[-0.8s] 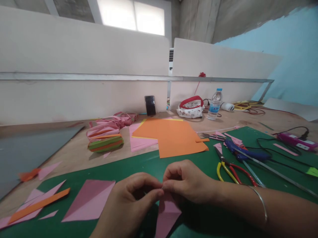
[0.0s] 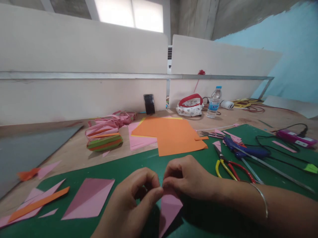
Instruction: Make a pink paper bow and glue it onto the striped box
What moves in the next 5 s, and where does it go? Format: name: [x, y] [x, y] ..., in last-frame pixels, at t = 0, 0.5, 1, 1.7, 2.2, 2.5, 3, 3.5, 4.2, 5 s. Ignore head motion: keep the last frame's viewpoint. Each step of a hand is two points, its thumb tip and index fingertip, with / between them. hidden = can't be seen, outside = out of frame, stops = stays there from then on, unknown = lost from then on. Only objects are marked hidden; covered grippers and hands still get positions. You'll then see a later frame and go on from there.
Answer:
small folded pink paper: [169, 209] [168, 213] [173, 221] [166, 184] [159, 180] [161, 176] [161, 174] [160, 178] [160, 176] [160, 175]
right hand: [165, 184]/[166, 187] [167, 190]/[166, 192] [164, 202]/[171, 202] [164, 162]/[168, 168] [162, 173]/[161, 176] [161, 172]/[162, 177] [161, 170]/[165, 176] [164, 180]/[167, 183] [170, 177]/[162, 173] [170, 176]/[161, 173]

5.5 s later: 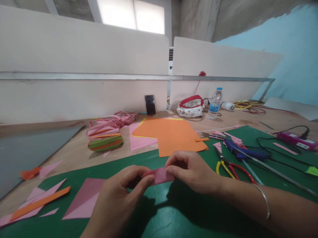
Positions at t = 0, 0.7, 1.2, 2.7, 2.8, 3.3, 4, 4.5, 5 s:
small folded pink paper: [160, 176] [161, 180] [165, 184] [162, 184] [158, 188] [166, 168] [155, 171] [157, 176] [162, 183]
left hand: [155, 173]/[154, 178] [155, 174]/[152, 189] [161, 182]/[161, 186] [165, 181]/[164, 182] [168, 191]/[167, 187] [154, 180]/[146, 194] [160, 178]/[156, 181] [161, 180]/[159, 186] [163, 179]/[158, 185]
right hand: [166, 171]/[166, 173] [170, 170]/[168, 177] [170, 175]/[167, 183] [164, 185]/[168, 190] [165, 186]/[169, 192] [173, 168]/[175, 171] [163, 179]/[162, 177] [166, 179]/[163, 174] [168, 179]/[164, 174]

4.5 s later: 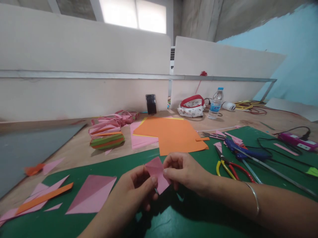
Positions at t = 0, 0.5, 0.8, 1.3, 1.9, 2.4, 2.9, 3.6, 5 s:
small folded pink paper: [158, 174] [163, 181] [157, 174] [157, 175] [160, 173] [161, 176] [158, 182] [157, 177] [160, 174]
left hand: [162, 177]/[160, 184] [164, 177]/[160, 182] [158, 173]/[154, 175] [160, 178]/[156, 176] [164, 180]/[163, 175] [161, 176]/[163, 175] [167, 186]/[165, 192] [167, 181]/[165, 189] [158, 176]/[159, 169]
right hand: [167, 177]/[164, 172] [169, 177]/[165, 172] [166, 174]/[158, 167] [165, 172]/[165, 176] [168, 168]/[166, 172] [167, 170]/[165, 167] [163, 181]/[165, 185] [165, 185]/[161, 173] [172, 172]/[167, 178]

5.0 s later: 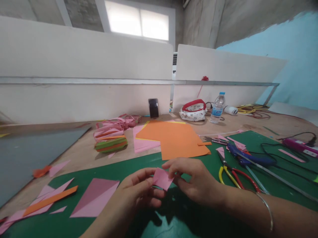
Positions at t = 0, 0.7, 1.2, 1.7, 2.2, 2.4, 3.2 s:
left hand: [160, 181]/[161, 174] [166, 174]/[168, 178] [165, 181]/[166, 186] [164, 177]/[164, 178] [158, 175]/[158, 174] [161, 181]/[160, 181] [164, 183]/[159, 175]
right hand: [174, 177]/[169, 183] [171, 181]/[163, 172] [165, 182]/[164, 180] [170, 182]/[167, 184] [168, 174]/[170, 174] [167, 177]/[167, 175] [169, 175]/[162, 172]

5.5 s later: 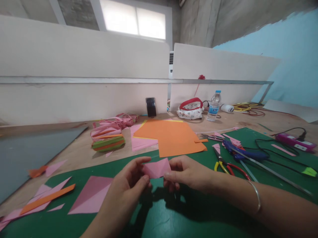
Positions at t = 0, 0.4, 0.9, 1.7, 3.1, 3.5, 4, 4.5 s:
small folded pink paper: [157, 169] [158, 176] [157, 176] [159, 181] [159, 189] [162, 189] [162, 178] [162, 184]
right hand: [162, 176]/[165, 183] [167, 180]/[169, 186] [162, 178]/[167, 181] [171, 179]/[167, 175] [165, 181]/[164, 183] [163, 179]/[164, 182] [166, 181]/[165, 179] [172, 178]/[159, 184]

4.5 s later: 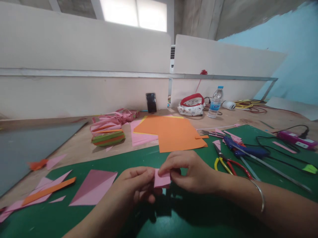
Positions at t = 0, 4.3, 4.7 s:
small folded pink paper: [162, 178] [150, 168] [146, 165]
scissors with red and yellow handles: [226, 162] [227, 134] [172, 150]
left hand: [162, 173]/[163, 184] [158, 166]/[153, 172] [154, 164]/[150, 169]
right hand: [172, 172]/[159, 179] [218, 149]/[212, 130] [162, 167]/[157, 148]

